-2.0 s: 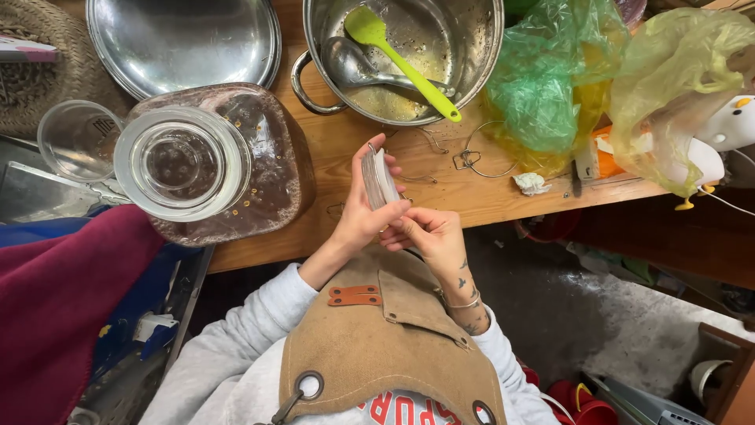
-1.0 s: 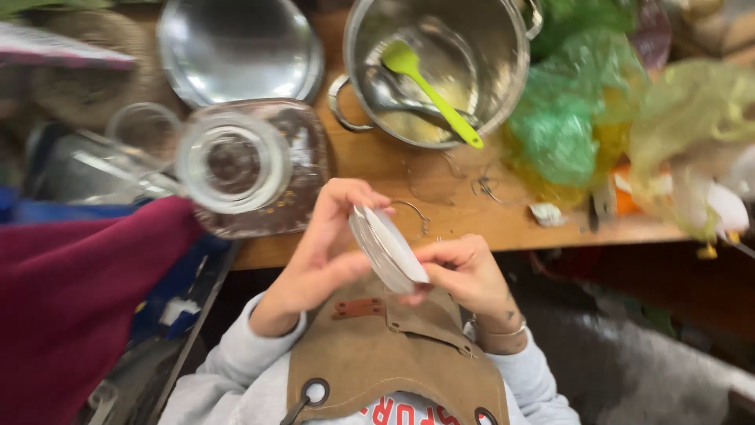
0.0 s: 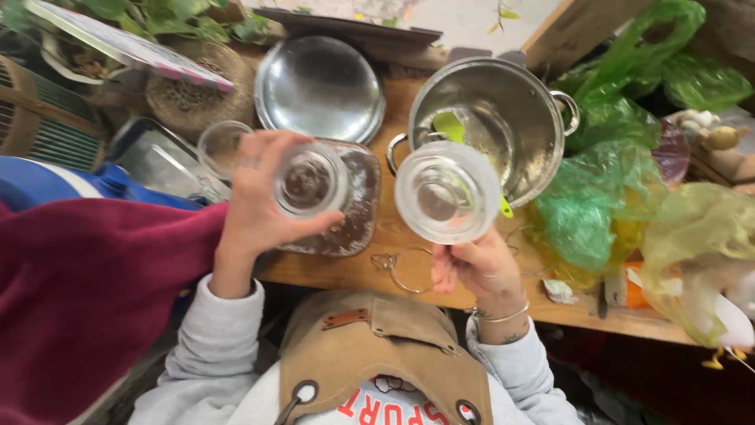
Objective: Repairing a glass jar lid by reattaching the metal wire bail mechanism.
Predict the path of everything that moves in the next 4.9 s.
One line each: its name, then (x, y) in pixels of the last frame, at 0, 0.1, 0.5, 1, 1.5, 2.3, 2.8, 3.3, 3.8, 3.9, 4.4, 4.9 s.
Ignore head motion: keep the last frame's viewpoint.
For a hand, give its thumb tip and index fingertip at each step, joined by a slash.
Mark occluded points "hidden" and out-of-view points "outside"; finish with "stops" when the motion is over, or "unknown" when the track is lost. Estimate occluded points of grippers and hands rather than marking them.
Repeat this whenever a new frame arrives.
glass lid with white gasket: (447, 192) (479, 206) (583, 270) (411, 225) (313, 184) (333, 189) (333, 194) (301, 207) (277, 214) (269, 217) (252, 213) (251, 209)
small clear glass lid: (309, 181) (307, 181) (436, 259) (420, 240) (407, 226) stops
thin wire lid bail: (448, 224) (478, 238) (577, 302) (449, 253) (330, 207) (348, 206) (344, 218) (309, 227) (271, 237) (263, 241) (247, 236) (246, 232)
left hand: (343, 219)/(309, 139) (349, 214)/(306, 137) (450, 292)/(451, 235) (422, 250)/(416, 231) (273, 266)/(291, 273) (342, 165)/(367, 155) (340, 175)/(363, 159) (316, 183)/(299, 127) (252, 205)/(236, 167) (241, 208)/(228, 174) (228, 213)/(219, 185) (225, 208)/(217, 179)
right hand: (450, 247)/(436, 255) (476, 260)/(461, 265) (556, 319)/(534, 317) (432, 273)/(416, 283) (352, 211)/(337, 233) (352, 208)/(329, 235) (352, 208)/(325, 240) (328, 231)/(319, 195) (279, 250)/(270, 201) (271, 251)/(256, 210) (258, 242)/(248, 204) (263, 242)/(246, 201)

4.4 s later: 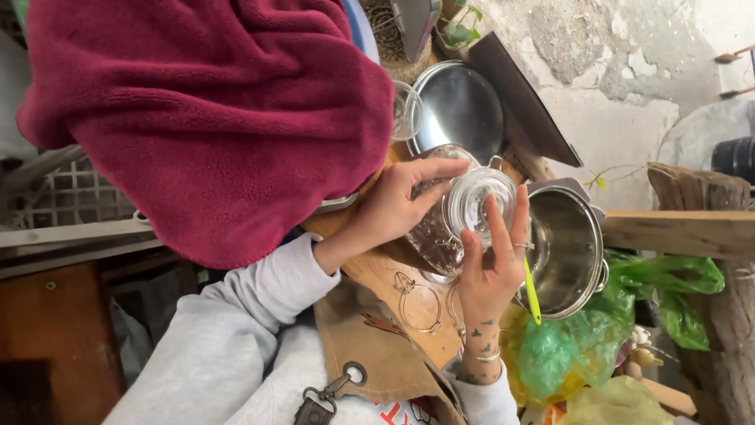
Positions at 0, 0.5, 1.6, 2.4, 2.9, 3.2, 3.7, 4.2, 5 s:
glass lid with white gasket: (483, 204) (476, 199) (534, 199) (500, 205) (502, 212) (503, 214) (517, 217) (552, 227) (535, 251)
thin wire lid bail: (454, 215) (448, 209) (520, 204) (477, 230) (487, 241) (490, 245) (522, 242) (556, 240) (539, 234)
left hand: (451, 185)/(471, 162) (443, 176)/(464, 154) (489, 184)/(519, 161) (498, 171)/(524, 166) (519, 217)/(534, 200) (520, 215)/(534, 203) (538, 195)/(557, 195) (560, 231)/(584, 201) (553, 234)/(550, 222)
right hand: (464, 227)/(490, 197) (459, 228)/(481, 190) (566, 237)/(550, 198) (474, 239)/(494, 195) (458, 254)/(539, 227) (469, 253)/(531, 234) (502, 253)/(535, 234) (546, 270)/(529, 262) (554, 291)/(564, 282)

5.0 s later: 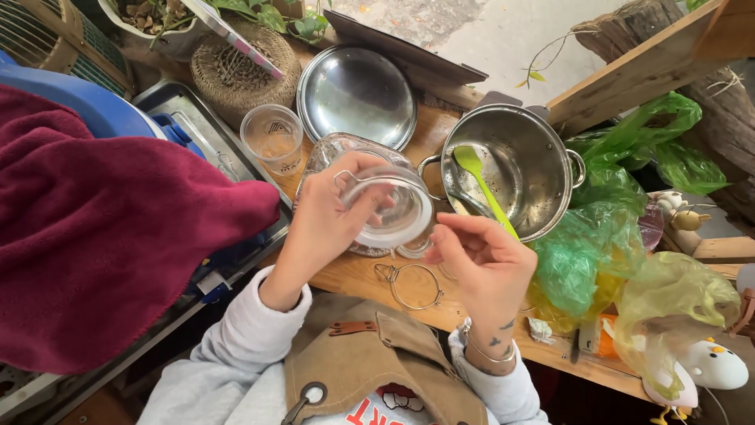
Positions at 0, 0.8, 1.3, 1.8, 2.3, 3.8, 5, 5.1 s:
glass lid with white gasket: (387, 208) (383, 206) (385, 204) (389, 179) (377, 195) (366, 194) (364, 183) (364, 181)
thin wire lid bail: (387, 189) (383, 187) (385, 196) (388, 180) (370, 196) (389, 205) (372, 194) (374, 192)
left hand: (391, 184)/(390, 172) (351, 164)/(376, 168) (336, 163)/(375, 168) (351, 163)/(361, 108) (361, 209)/(375, 123) (354, 184)/(339, 134) (350, 173)/(340, 144) (349, 169)/(334, 132)
right hand: (435, 233)/(441, 220) (424, 241)/(422, 221) (422, 246)/(390, 272) (415, 224)/(396, 239) (383, 241)/(375, 260) (406, 217)/(407, 243) (391, 218)/(394, 217) (393, 218)/(395, 216)

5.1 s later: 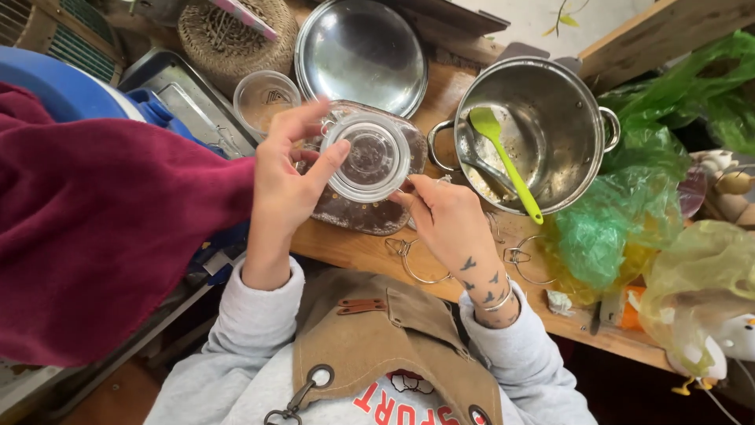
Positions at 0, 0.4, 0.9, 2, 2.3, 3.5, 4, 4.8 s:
glass lid with white gasket: (366, 156) (381, 165) (390, 167) (411, 157) (412, 158) (351, 157) (353, 162) (378, 181)
thin wire lid bail: (377, 169) (402, 180) (396, 187) (407, 178) (406, 179) (357, 161) (355, 167) (375, 200)
left hand: (347, 144)/(329, 101) (422, 122)/(439, 80) (431, 121)/(432, 122) (450, 113)/(443, 128) (449, 112)/(449, 115) (299, 151)/(298, 125) (273, 160)/(268, 144) (288, 165)/(289, 156)
right hand: (400, 196)/(402, 193) (395, 192)/(426, 204) (393, 200)/(417, 201) (403, 190)/(422, 192) (399, 189)/(422, 190) (397, 178)/(401, 176) (410, 178)/(420, 181) (418, 206)/(418, 237)

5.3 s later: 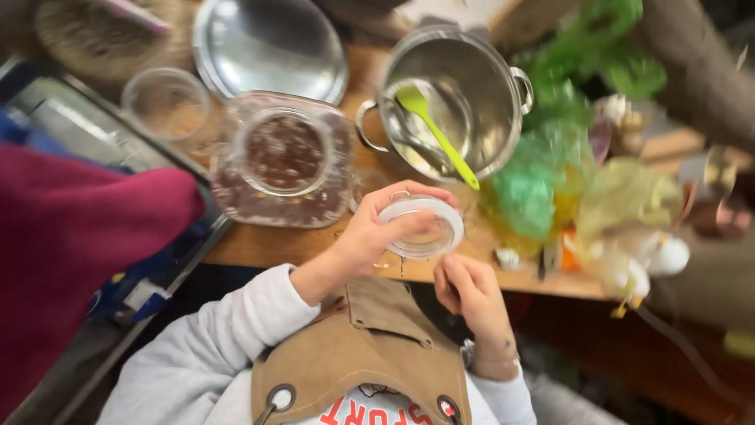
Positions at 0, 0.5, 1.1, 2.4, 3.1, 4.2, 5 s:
glass lid with white gasket: (420, 227) (427, 234) (422, 224) (424, 227) (386, 215) (380, 222) (477, 247)
thin wire lid bail: (431, 236) (426, 230) (427, 264) hidden hidden (440, 230) (440, 230)
left hand: (433, 217)/(446, 201) (411, 180)/(464, 211) (401, 185)/(441, 191) (445, 257)/(450, 206) (391, 202)/(398, 185) (379, 201)/(397, 196) (390, 228)/(392, 229)
right hand: (446, 256)/(448, 292) (456, 247)/(462, 269) (462, 247)/(473, 281) (431, 226)/(432, 245) (495, 245)/(488, 256) (466, 234)/(455, 233) (480, 264)/(487, 250)

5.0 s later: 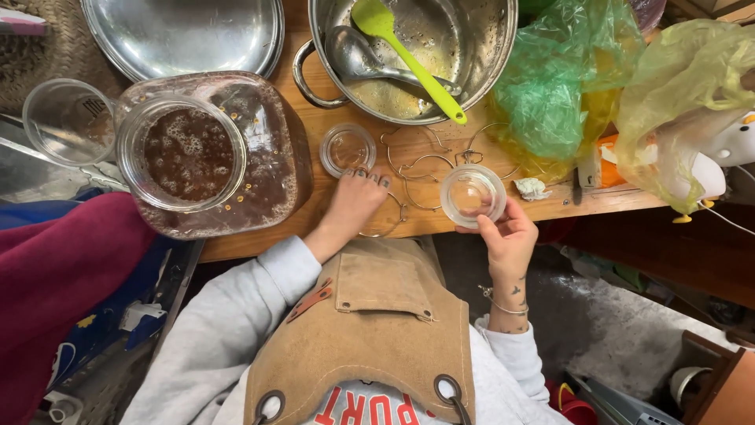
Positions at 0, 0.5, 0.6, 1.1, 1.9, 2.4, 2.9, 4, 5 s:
glass lid with white gasket: (473, 196) (472, 194) (473, 193) (472, 191) (473, 192) (470, 192) (470, 192) (410, 208) (398, 194)
wire ring with latch clasp: (379, 214) (361, 231) (355, 229) (368, 192) (376, 200) (377, 201) (379, 200) (380, 203) (382, 218)
left hand: (378, 186)/(381, 186) (382, 218)/(373, 224) (364, 190)/(371, 208) (338, 158)/(345, 187) (347, 166)/(352, 194) (349, 167)/(355, 194) (349, 167)/(355, 194) (359, 170)/(364, 191) (374, 184)/(393, 155)
right hand: (478, 216)/(486, 197) (483, 215)/(488, 198) (482, 215)/(488, 197) (486, 219)/(491, 194) (486, 221)/(490, 195) (482, 221)/(487, 194) (481, 219)/(484, 193) (422, 228)/(419, 227) (378, 227)/(402, 210)

